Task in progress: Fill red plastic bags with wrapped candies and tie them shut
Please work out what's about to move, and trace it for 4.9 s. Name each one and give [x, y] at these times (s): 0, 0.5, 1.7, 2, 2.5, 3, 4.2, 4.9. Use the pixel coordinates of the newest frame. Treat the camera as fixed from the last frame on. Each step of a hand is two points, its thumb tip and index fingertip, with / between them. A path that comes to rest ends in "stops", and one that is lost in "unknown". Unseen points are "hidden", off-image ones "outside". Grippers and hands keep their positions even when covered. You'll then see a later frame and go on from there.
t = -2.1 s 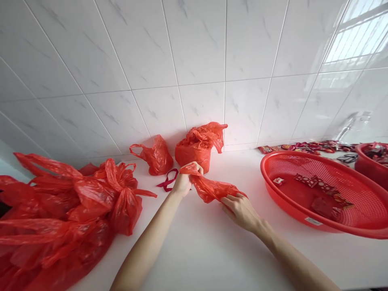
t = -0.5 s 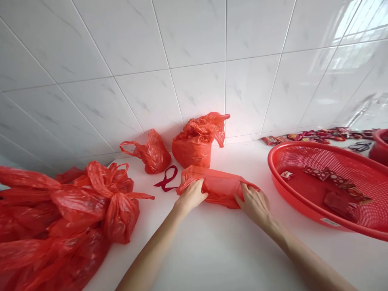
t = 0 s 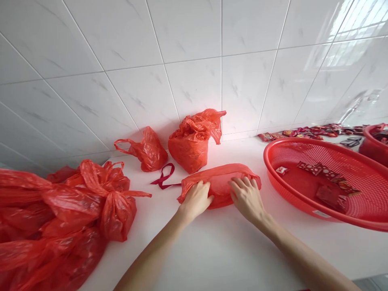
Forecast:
red plastic bag: [219, 184] [220, 192] [223, 191] [220, 193] [217, 195] stops
handful of red wrapped candies: [329, 185] [329, 185] [329, 185] [329, 185] [320, 185] [312, 184] [290, 168] [282, 165]
left hand: [209, 196]/[210, 196] [206, 211]/[209, 194] [215, 203]/[215, 186] [234, 211]/[240, 203] [255, 242]/[260, 239] stops
right hand: [235, 188]/[229, 186] [224, 202]/[231, 186] [231, 200]/[233, 193] [282, 171]/[273, 150] unknown

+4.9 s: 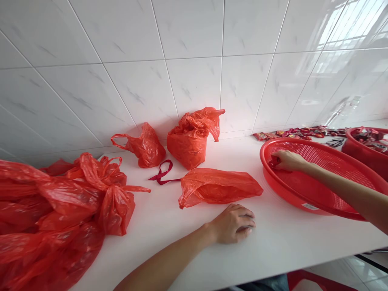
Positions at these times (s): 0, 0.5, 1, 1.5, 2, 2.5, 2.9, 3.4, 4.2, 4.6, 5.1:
red plastic bag: [219, 187] [219, 187] [219, 187] [219, 187] [232, 200] [222, 189] stops
handful of red wrapped candies: [276, 162] [279, 172] [282, 148] [225, 196] [227, 180] [225, 185] [229, 180] [229, 180] [230, 181] [232, 183] [230, 184]
left hand: [251, 232]/[255, 231] [251, 233]/[254, 231] [248, 227]/[253, 228] [210, 209]/[215, 206] [214, 212]/[216, 221] [218, 195]/[222, 177] [219, 188]/[221, 180] [213, 181]/[215, 181] [211, 181]/[212, 181] [211, 180]/[213, 181] [213, 184]/[214, 178]
right hand: [277, 165]/[277, 165] [277, 173]/[271, 172] [269, 150]/[271, 144] [223, 197]/[217, 189] [220, 185]/[221, 178] [223, 197]/[216, 182] [227, 188]/[221, 178] [228, 185]/[223, 176] [226, 185]/[225, 178] [226, 185]/[224, 178] [225, 189]/[221, 181]

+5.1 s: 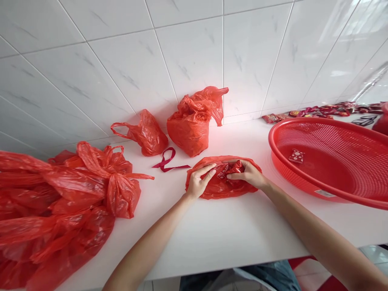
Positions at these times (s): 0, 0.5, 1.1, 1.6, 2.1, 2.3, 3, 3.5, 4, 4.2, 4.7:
left hand: [215, 170]/[216, 165] [218, 174]/[220, 168] [217, 172]/[221, 169] [220, 177]/[220, 171] [212, 166]/[217, 164] [211, 164]/[214, 164] [209, 165]/[211, 163] [209, 161]/[211, 164] [213, 167]/[215, 169] stops
right hand: [227, 176]/[224, 167] [226, 178]/[221, 168] [224, 176]/[224, 173] [224, 175]/[224, 170] [226, 169]/[224, 161] [226, 170]/[228, 165] [226, 175]/[225, 168] [227, 179]/[224, 171] [233, 177]/[231, 168] [233, 176]/[231, 168] [230, 181]/[227, 173]

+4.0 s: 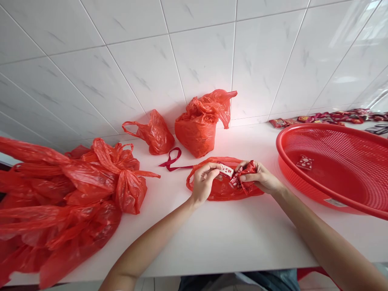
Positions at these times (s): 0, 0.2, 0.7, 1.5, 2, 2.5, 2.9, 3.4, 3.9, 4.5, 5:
right hand: [240, 179]/[238, 171] [240, 179]/[238, 170] [236, 183]/[234, 175] [240, 185]/[235, 175] [236, 185]/[233, 177] [240, 185]/[237, 178] [241, 185]/[238, 179] [241, 184]/[237, 176] [241, 175]/[240, 169] [242, 171]/[241, 166] [242, 169]/[241, 164]

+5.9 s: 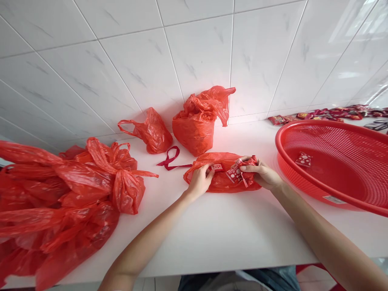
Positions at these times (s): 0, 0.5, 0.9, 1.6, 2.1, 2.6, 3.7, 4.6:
left hand: [213, 170]/[216, 167] [213, 169]/[215, 166] [212, 168]/[215, 166] [211, 168]/[215, 168] [211, 168]/[214, 167] [210, 168]/[215, 168] [232, 175]/[231, 170] [232, 177]/[232, 176]
right hand: [241, 168]/[240, 162] [241, 169]/[240, 163] [240, 168]/[240, 162] [240, 168]/[240, 163] [240, 168]/[239, 163] [240, 169]/[239, 163] [237, 174]/[235, 168] [236, 180]/[237, 174]

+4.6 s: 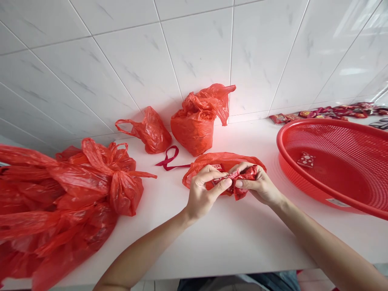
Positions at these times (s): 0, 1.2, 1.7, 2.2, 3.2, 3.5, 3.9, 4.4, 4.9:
handful of red wrapped candies: [240, 180] [241, 181] [238, 181] [239, 180] [240, 180] [240, 179] [240, 180] [240, 180] [244, 172]
left hand: [231, 180]/[231, 179] [229, 177]/[230, 181] [227, 173]/[227, 181] [227, 169]/[226, 182] [223, 168]/[228, 184] [224, 168]/[226, 185] [223, 169]/[232, 183] [223, 171]/[234, 183] [223, 172]/[225, 167]
right hand: [235, 183]/[237, 177] [239, 180]/[241, 177] [236, 178]/[238, 175] [238, 177]/[240, 175] [239, 177]/[242, 175] [239, 177]/[242, 175] [239, 178]/[242, 176] [239, 178]/[242, 176] [241, 170]/[240, 163]

